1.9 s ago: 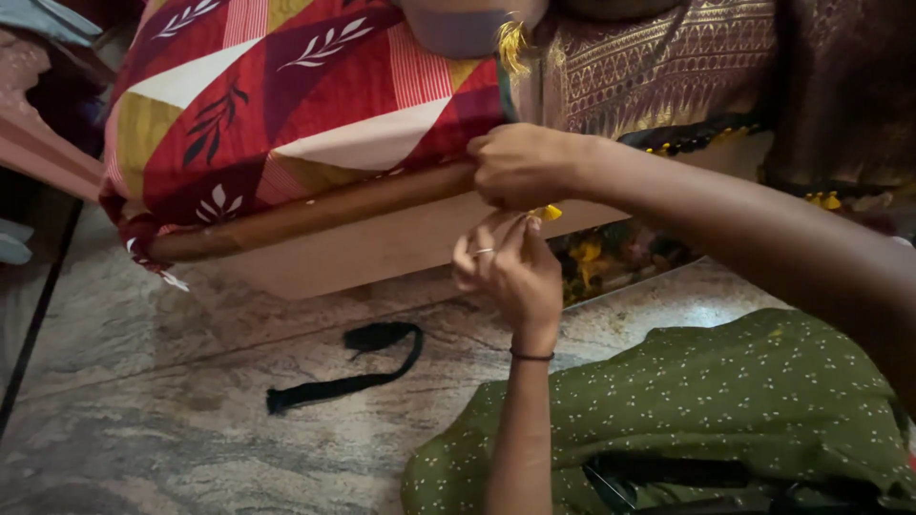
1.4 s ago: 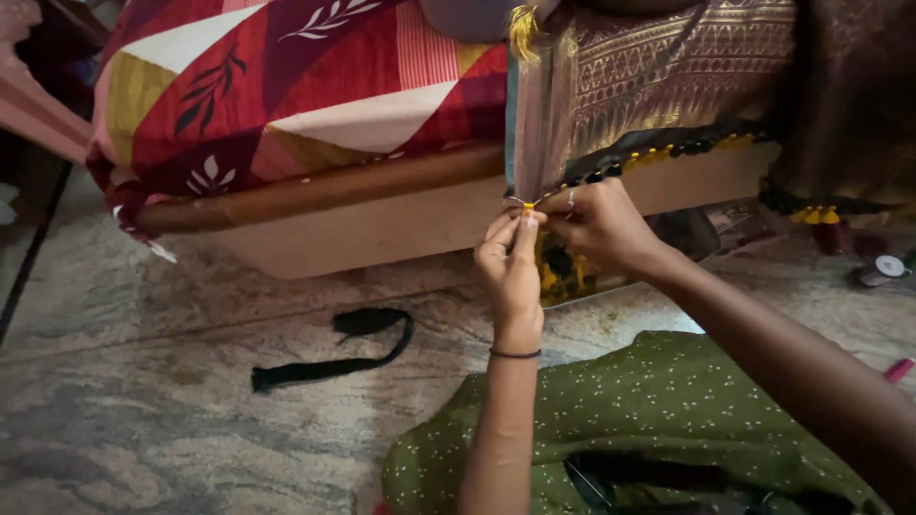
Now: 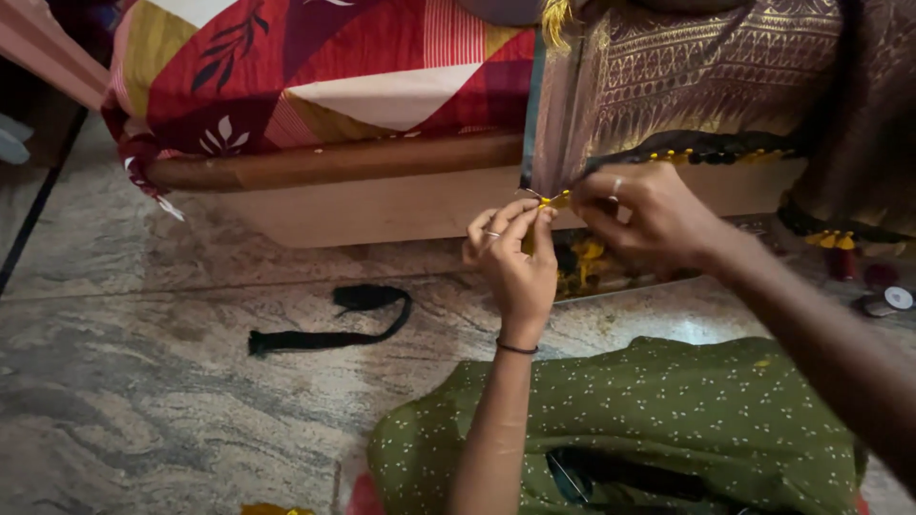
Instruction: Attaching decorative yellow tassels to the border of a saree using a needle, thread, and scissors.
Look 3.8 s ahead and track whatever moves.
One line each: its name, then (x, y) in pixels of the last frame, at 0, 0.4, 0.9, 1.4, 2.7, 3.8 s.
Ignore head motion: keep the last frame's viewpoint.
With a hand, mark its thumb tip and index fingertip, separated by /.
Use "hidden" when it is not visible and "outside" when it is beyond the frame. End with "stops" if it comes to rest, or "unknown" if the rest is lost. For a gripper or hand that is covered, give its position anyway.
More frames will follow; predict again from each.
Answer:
brown and gold saree: (666, 86) (673, 84) (723, 94) (759, 109) (764, 112) (791, 108)
yellow thread bundle: (537, 232) (540, 214) (554, 222) hidden (576, 270) (585, 284)
left hand: (548, 214)/(548, 212) (543, 213)/(535, 204) (552, 217)/(557, 221) (561, 224)/(546, 223) (579, 234)/(584, 207) (575, 233)/(568, 227)
right hand: (580, 211)/(573, 203) (514, 196)/(524, 188) (556, 220)/(553, 210) (565, 240)/(559, 221) (570, 213)/(563, 218) (593, 232)/(586, 216)

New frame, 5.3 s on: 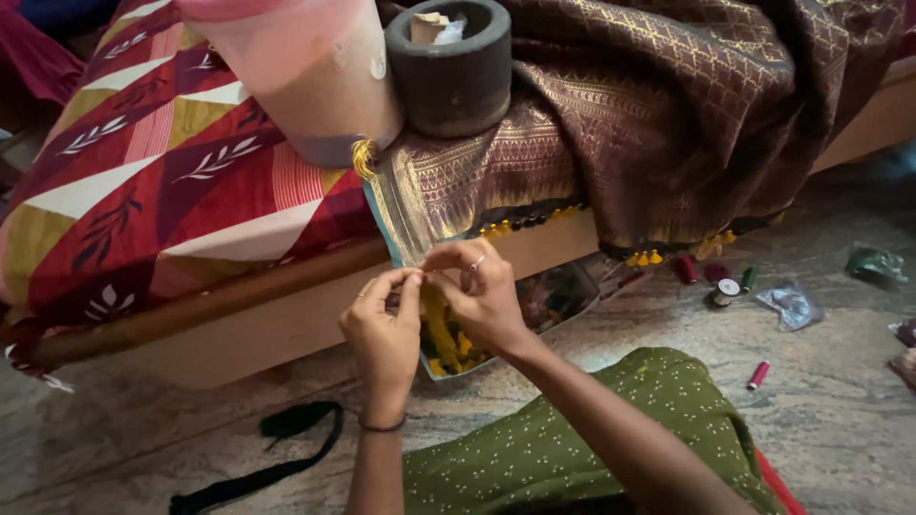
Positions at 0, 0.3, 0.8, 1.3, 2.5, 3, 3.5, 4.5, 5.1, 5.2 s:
brown and gold saree: (522, 164) (535, 168) (525, 168) (476, 174) (492, 150) (526, 146) (516, 172) (498, 170) (507, 160) (508, 157)
yellow thread bundle: (435, 315) (436, 316) (431, 313) (422, 306) (427, 290) (442, 295) (433, 307) (429, 305) (424, 284) (428, 280)
large black-handled scissors: hidden hidden hidden hidden hidden hidden (681, 494) (526, 331) (538, 319) (543, 311)
left hand: (415, 274)/(412, 271) (410, 277)/(404, 275) (407, 273)/(404, 272) (405, 266)/(402, 266) (392, 263)/(408, 254) (421, 283)/(424, 282) (401, 285)/(403, 283) (402, 285)/(403, 286) (408, 266)/(402, 254) (412, 261)/(413, 253)
right hand: (434, 274)/(432, 261) (425, 279)/(421, 266) (426, 274)/(430, 268) (438, 267)/(438, 266) (444, 259)/(446, 258) (513, 377)/(519, 369) outside/(709, 506) (562, 359)/(579, 368) (571, 349)/(584, 360) (582, 343)/(591, 353)

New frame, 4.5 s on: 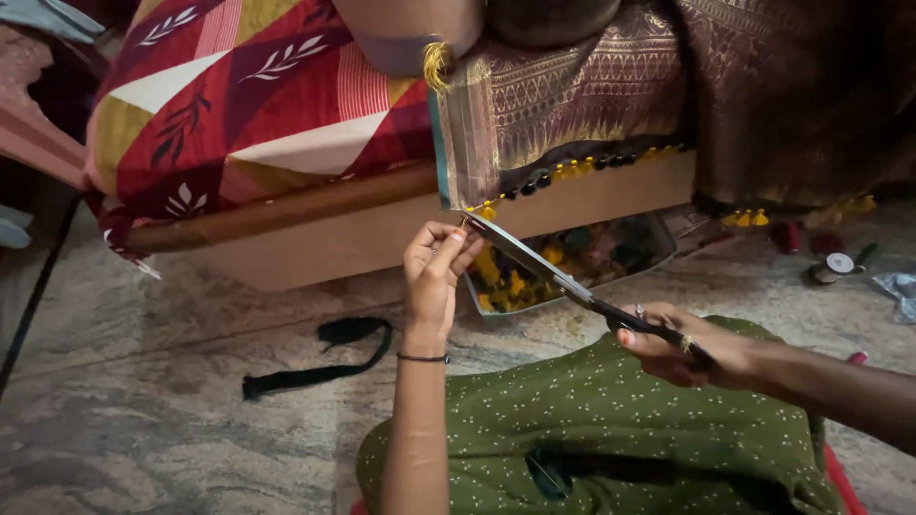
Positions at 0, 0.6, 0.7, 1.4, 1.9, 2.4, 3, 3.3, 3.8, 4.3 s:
brown and gold saree: (601, 100) (609, 92) (610, 88) (602, 88) (578, 115) (585, 114) (579, 124) stops
yellow thread bundle: (484, 257) (482, 235) (486, 230) (481, 255) (475, 280) (481, 275) (486, 278) (468, 288) (483, 291) (661, 345)
large black-handled scissors: (587, 298) (602, 287) (609, 279) (625, 232) (603, 219) (593, 226) (600, 229) (675, 362) (643, 509) (643, 509)
left hand: (457, 232)/(459, 233) (467, 211)/(462, 198) (471, 206)/(473, 198) (477, 220)/(494, 217) (480, 228)/(496, 231) (480, 232)/(498, 234) (485, 230)/(497, 234) (459, 242)/(473, 241) (461, 252)/(476, 250) (475, 270)/(476, 271)
right hand: (623, 335)/(640, 346) (635, 325)/(647, 338) (649, 321)/(658, 332) (662, 296)/(679, 263) (643, 272)/(643, 232) (631, 277)/(642, 254) (633, 282)/(642, 257) (695, 393)/(677, 384) (503, 339)/(506, 316) (705, 402)/(689, 388)

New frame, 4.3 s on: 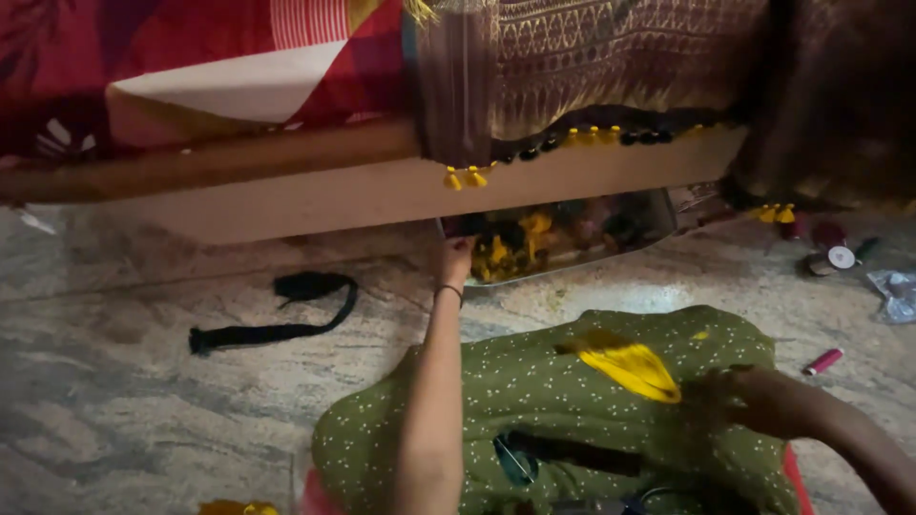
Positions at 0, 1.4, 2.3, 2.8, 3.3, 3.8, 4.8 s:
brown and gold saree: (615, 64) (669, 47) (665, 53) (663, 53) (657, 58) (663, 60) (672, 61)
yellow thread bundle: (633, 368) (633, 368) (633, 368) (633, 368) (633, 368) (633, 368) (590, 310)
left hand: (471, 240)/(472, 241) (512, 183)/(498, 177) (546, 181)/(547, 176) (573, 182)/(574, 176) (511, 212)/(551, 161) (473, 189)/(502, 143) (486, 173)/(469, 151)
right hand: (709, 412)/(692, 393) (536, 188)/(539, 170) (748, 136)/(724, 138) (598, 178)/(601, 163) (761, 139)/(716, 135) (753, 218)/(748, 213) (556, 264)/(549, 244)

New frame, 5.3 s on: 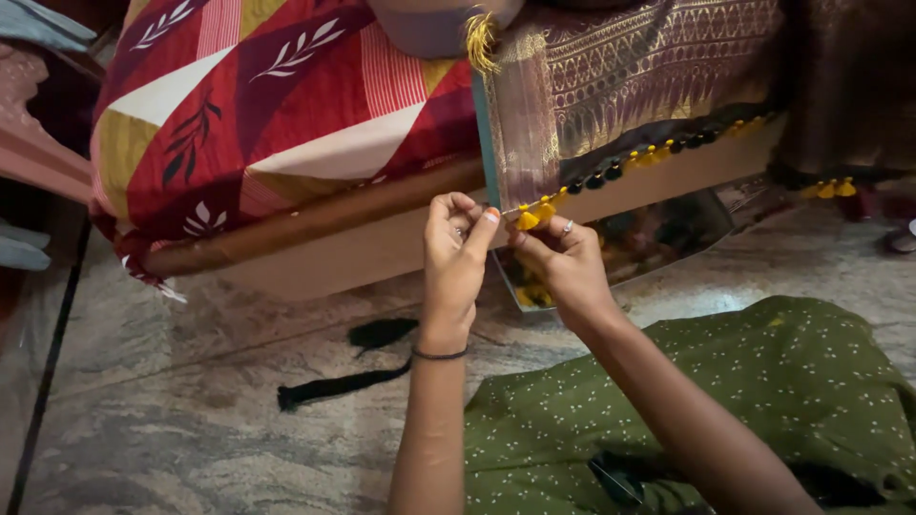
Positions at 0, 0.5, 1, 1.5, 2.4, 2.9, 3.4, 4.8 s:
brown and gold saree: (658, 79) (653, 78) (655, 79) (654, 78) (650, 71) (644, 77) (644, 69) (644, 103)
yellow thread bundle: (532, 279) (487, 276) (524, 271) (523, 268) (484, 240) (464, 259) (463, 271) (479, 141)
left hand: (492, 212)/(474, 205) (493, 212)/(473, 196) (495, 214)/(468, 205) (495, 216)/(468, 209) (496, 215)/(471, 185) (498, 220)/(504, 204) (493, 225)/(509, 214) (492, 229)/(517, 208)
right hand: (516, 235)/(511, 230) (511, 234)/(503, 229) (521, 234)/(516, 230) (519, 233)/(512, 226) (516, 204)/(517, 190) (506, 194)/(499, 190) (500, 177)/(497, 179) outside

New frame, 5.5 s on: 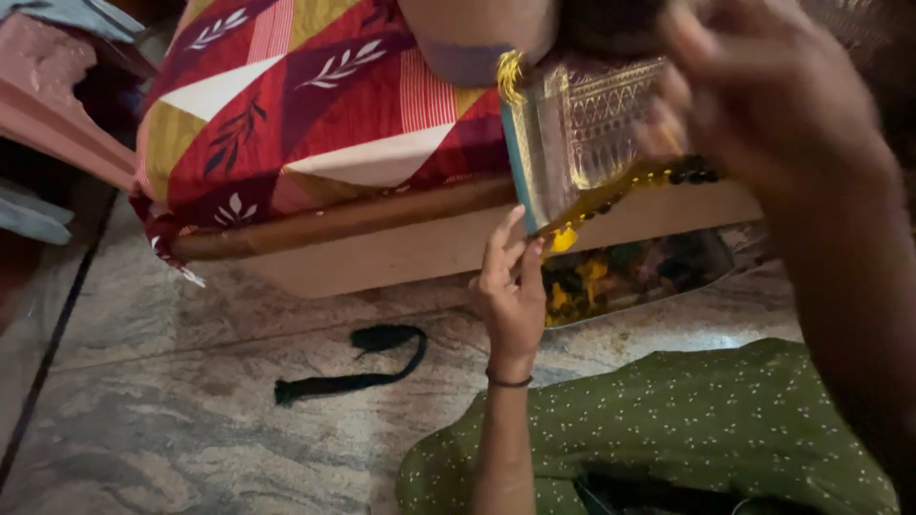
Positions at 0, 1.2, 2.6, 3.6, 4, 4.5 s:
brown and gold saree: (623, 122) (661, 116) (689, 101) (702, 107) (692, 126) (660, 119)
yellow thread bundle: (594, 203) (541, 287) (565, 270) (558, 281) (553, 268) (552, 258)
small thread snips: hidden hidden hidden (623, 358) (558, 341) (534, 335)
dark green thread bundle: (637, 494) (637, 494) (637, 494) (655, 459) (618, 397) (594, 381)
left hand: (534, 241)/(515, 207) (531, 250)/(535, 251) (546, 241)/(560, 247) (543, 237)/(554, 238) (535, 225)/(546, 226) (537, 222)/(548, 226)
right hand: (685, 68)/(677, 74) (537, 266)/(537, 278) (621, 470)/(609, 451) (659, 347)/(631, 324) (614, 382)/(607, 367) (563, 343)/(565, 335)

